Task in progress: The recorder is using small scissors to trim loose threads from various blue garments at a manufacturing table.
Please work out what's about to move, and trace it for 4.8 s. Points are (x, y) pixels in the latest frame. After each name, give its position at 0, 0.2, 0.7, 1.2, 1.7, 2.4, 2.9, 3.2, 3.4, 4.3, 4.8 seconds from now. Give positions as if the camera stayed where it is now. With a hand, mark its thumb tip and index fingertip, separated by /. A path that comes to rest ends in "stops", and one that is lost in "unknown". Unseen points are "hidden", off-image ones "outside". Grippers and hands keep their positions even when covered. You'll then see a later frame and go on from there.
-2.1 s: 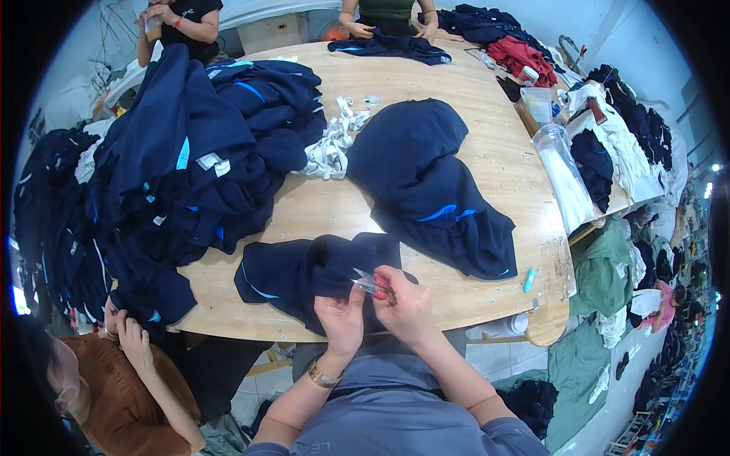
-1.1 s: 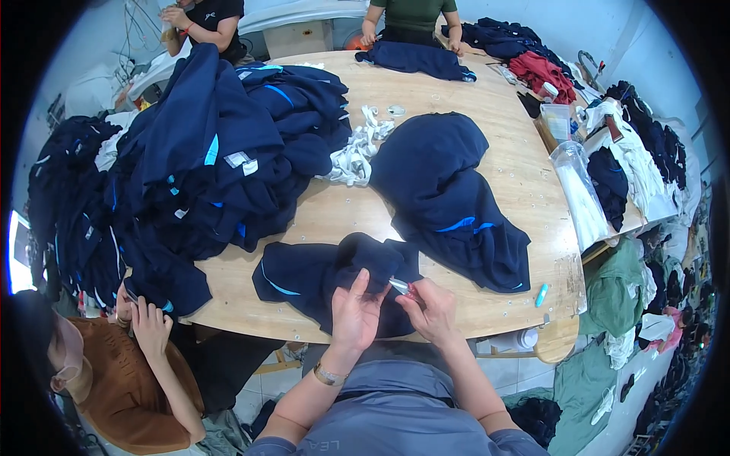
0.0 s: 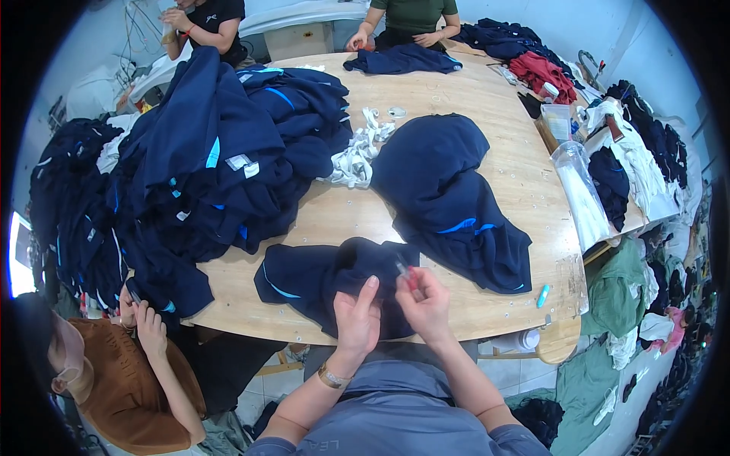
red-handled thread snips: (408, 278) (415, 274) (406, 286) (402, 288) (407, 284) (409, 284) (421, 276) (420, 255) (438, 254) (406, 275) (405, 275)
left hand: (371, 280)/(376, 274) (364, 276)/(375, 267) (362, 277)/(375, 271) (364, 277)/(373, 274) (371, 278)/(373, 268) (371, 279)/(370, 271) (376, 286)/(374, 268) (372, 282)/(377, 269) (371, 272)/(382, 270) (358, 261)/(370, 258) (361, 264)/(371, 261)
right hand: (399, 283)/(402, 278) (406, 284)/(413, 285) (395, 295)/(411, 292) (393, 298)/(412, 294) (394, 293)/(413, 291) (395, 293)/(417, 294) (395, 277)/(407, 259) (395, 266)/(393, 263) (409, 268)/(404, 271) (393, 285)/(413, 281) (393, 285)/(414, 280)

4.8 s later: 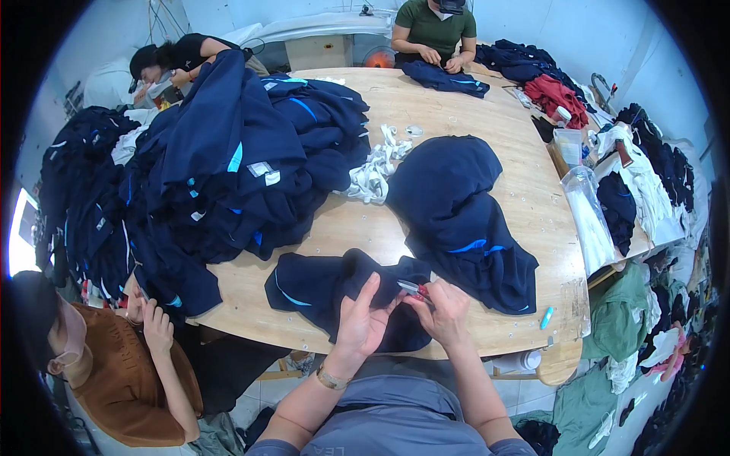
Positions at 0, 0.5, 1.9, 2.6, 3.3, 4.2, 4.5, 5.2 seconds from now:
red-handled thread snips: (416, 291) (411, 288) (410, 293) (433, 279) (456, 274) (442, 277) (453, 271) (442, 274)
left hand: (374, 277)/(385, 275) (373, 281)/(377, 273) (362, 274)/(379, 272) (365, 277)/(377, 267) (386, 282)/(398, 280) (412, 298)/(410, 277) (405, 289)/(409, 274) (364, 278)/(377, 270)
right hand: (404, 300)/(424, 297) (400, 299)/(422, 296) (402, 300)/(418, 297) (411, 285)/(423, 288) (437, 274)/(436, 275) (426, 277)/(430, 287) (438, 270)/(435, 284) (423, 276)/(423, 283)

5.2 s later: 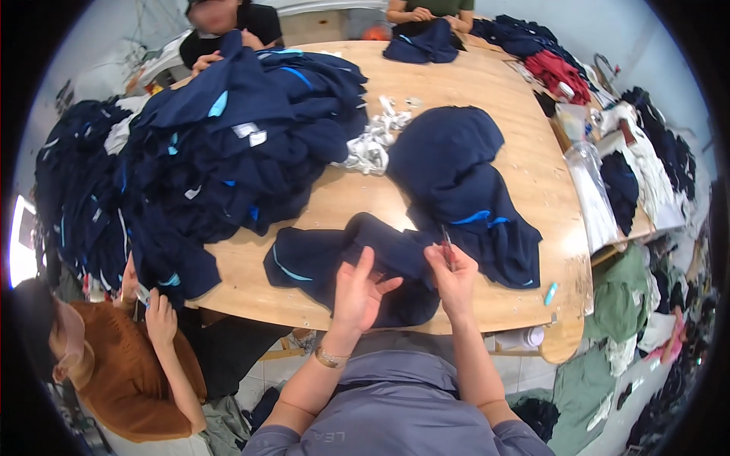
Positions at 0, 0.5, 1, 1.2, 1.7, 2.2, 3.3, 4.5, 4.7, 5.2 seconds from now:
red-handled thread snips: (447, 247) (429, 267) (460, 232) (430, 257) (430, 273) (414, 269) (413, 259) (439, 248) (437, 248) (419, 263)
right hand: (428, 249)/(427, 257) (406, 259)/(410, 246) (436, 234)/(430, 236) (405, 248)/(407, 235) (412, 287)/(414, 284) (401, 278)/(423, 277) (408, 259)/(409, 251) (419, 253)/(421, 250) (425, 258)/(425, 264) (406, 270)/(425, 272)

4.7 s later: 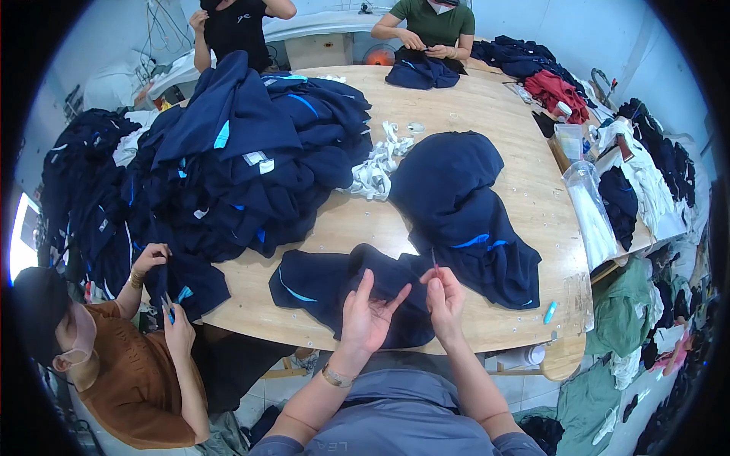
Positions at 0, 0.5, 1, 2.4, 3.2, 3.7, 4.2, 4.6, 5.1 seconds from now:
red-handled thread snips: (436, 269) (418, 283) (418, 282) (414, 289) (412, 290) (435, 261) (488, 254) (498, 246) (469, 237)
navy shorts with light blue stripe: (352, 290) (353, 289) (353, 289) (354, 287) (354, 286) (354, 292) (376, 297) (382, 294) (393, 293)
left hand: (368, 272)/(384, 270) (365, 273)/(384, 270) (366, 274)/(388, 271) (383, 285)/(384, 277) (382, 287)/(383, 278) (394, 291)/(398, 284) (385, 286)/(373, 275) (351, 262)/(371, 270) (380, 282)/(374, 256)
right hand: (424, 279)/(425, 284) (406, 290)/(424, 292) (408, 288)/(427, 289) (403, 296)/(422, 296) (401, 297)/(420, 297) (417, 269)/(424, 265) (458, 267)/(477, 272) (471, 254)/(489, 259) (461, 238)/(449, 241)

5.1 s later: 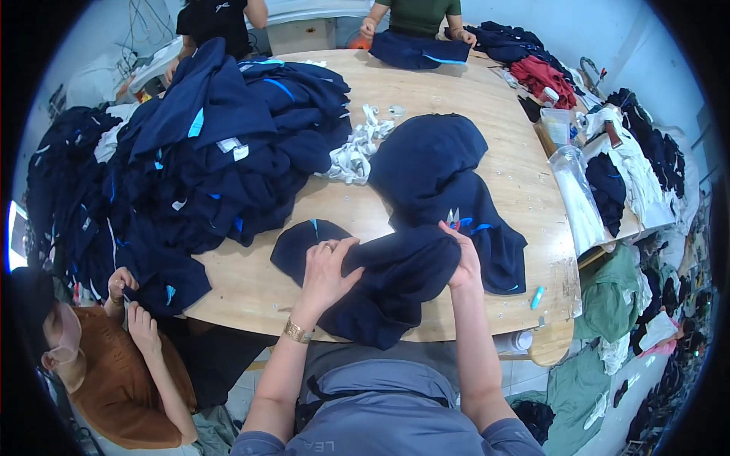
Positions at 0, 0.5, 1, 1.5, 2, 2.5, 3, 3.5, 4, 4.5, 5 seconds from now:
red-handled thread snips: (453, 222) (436, 226) (440, 231) (435, 215) (422, 232) (410, 247) (405, 231) (476, 232) (512, 228) (473, 228) (399, 242)
navy shorts with light blue stripe: (374, 280) (374, 283) (365, 284) (360, 287) (361, 287) (359, 285) (351, 288) (384, 274) (406, 274) (381, 271) (370, 270)
left hand: (361, 269)/(354, 243) (387, 262)/(385, 230) (385, 245)/(384, 242) (390, 262)/(384, 252) (385, 262)/(375, 252) (385, 266)/(375, 253) (401, 270)/(383, 238) (380, 291)/(364, 264) (375, 283)/(367, 274) (340, 243)/(354, 250) (357, 282)/(349, 263)
right hand: (444, 223)/(432, 226) (425, 227)/(416, 230) (416, 247)/(428, 245) (398, 238)/(422, 236) (418, 241)/(430, 249) (403, 260)/(429, 256) (394, 260)/(410, 242) (453, 227)/(472, 229) (477, 224)/(498, 236) (463, 240)/(477, 235) (400, 267)/(405, 243)

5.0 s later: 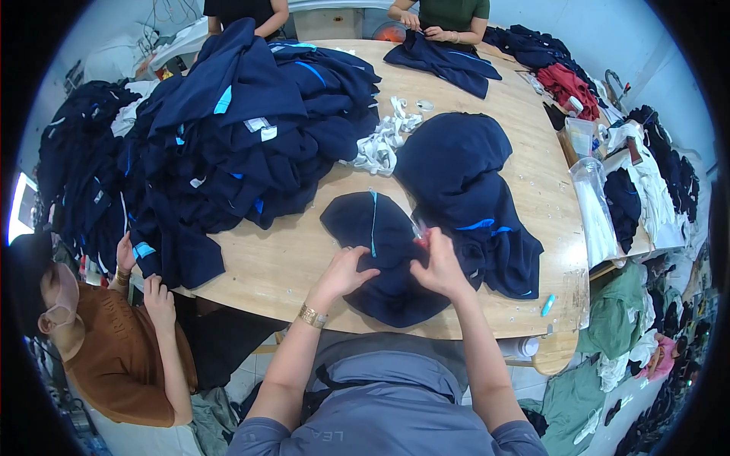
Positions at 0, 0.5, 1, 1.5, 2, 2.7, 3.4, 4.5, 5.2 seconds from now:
red-handled thread snips: (421, 236) (437, 252) (460, 231) (417, 252) (449, 253) (421, 263) (489, 228) (427, 258) (424, 249)
navy shorts with light blue stripe: (389, 261) (385, 281) (388, 282) (385, 284) (388, 283) (388, 284) (392, 282) (382, 279) (381, 281)
left hand: (375, 272)/(367, 253) (391, 266)/(382, 242) (386, 269)/(381, 244) (397, 269)/(393, 253) (392, 264)/(396, 251) (394, 267)/(396, 253) (384, 263)/(383, 245) (394, 268)/(388, 254) (366, 263)/(379, 256)
right hand: (419, 260)/(427, 237) (415, 270)/(426, 254) (425, 242)/(443, 240) (408, 256)/(417, 250) (434, 265)/(451, 267) (415, 275)/(435, 270) (473, 226)/(464, 238) (407, 257)/(406, 238) (405, 266)/(397, 256)

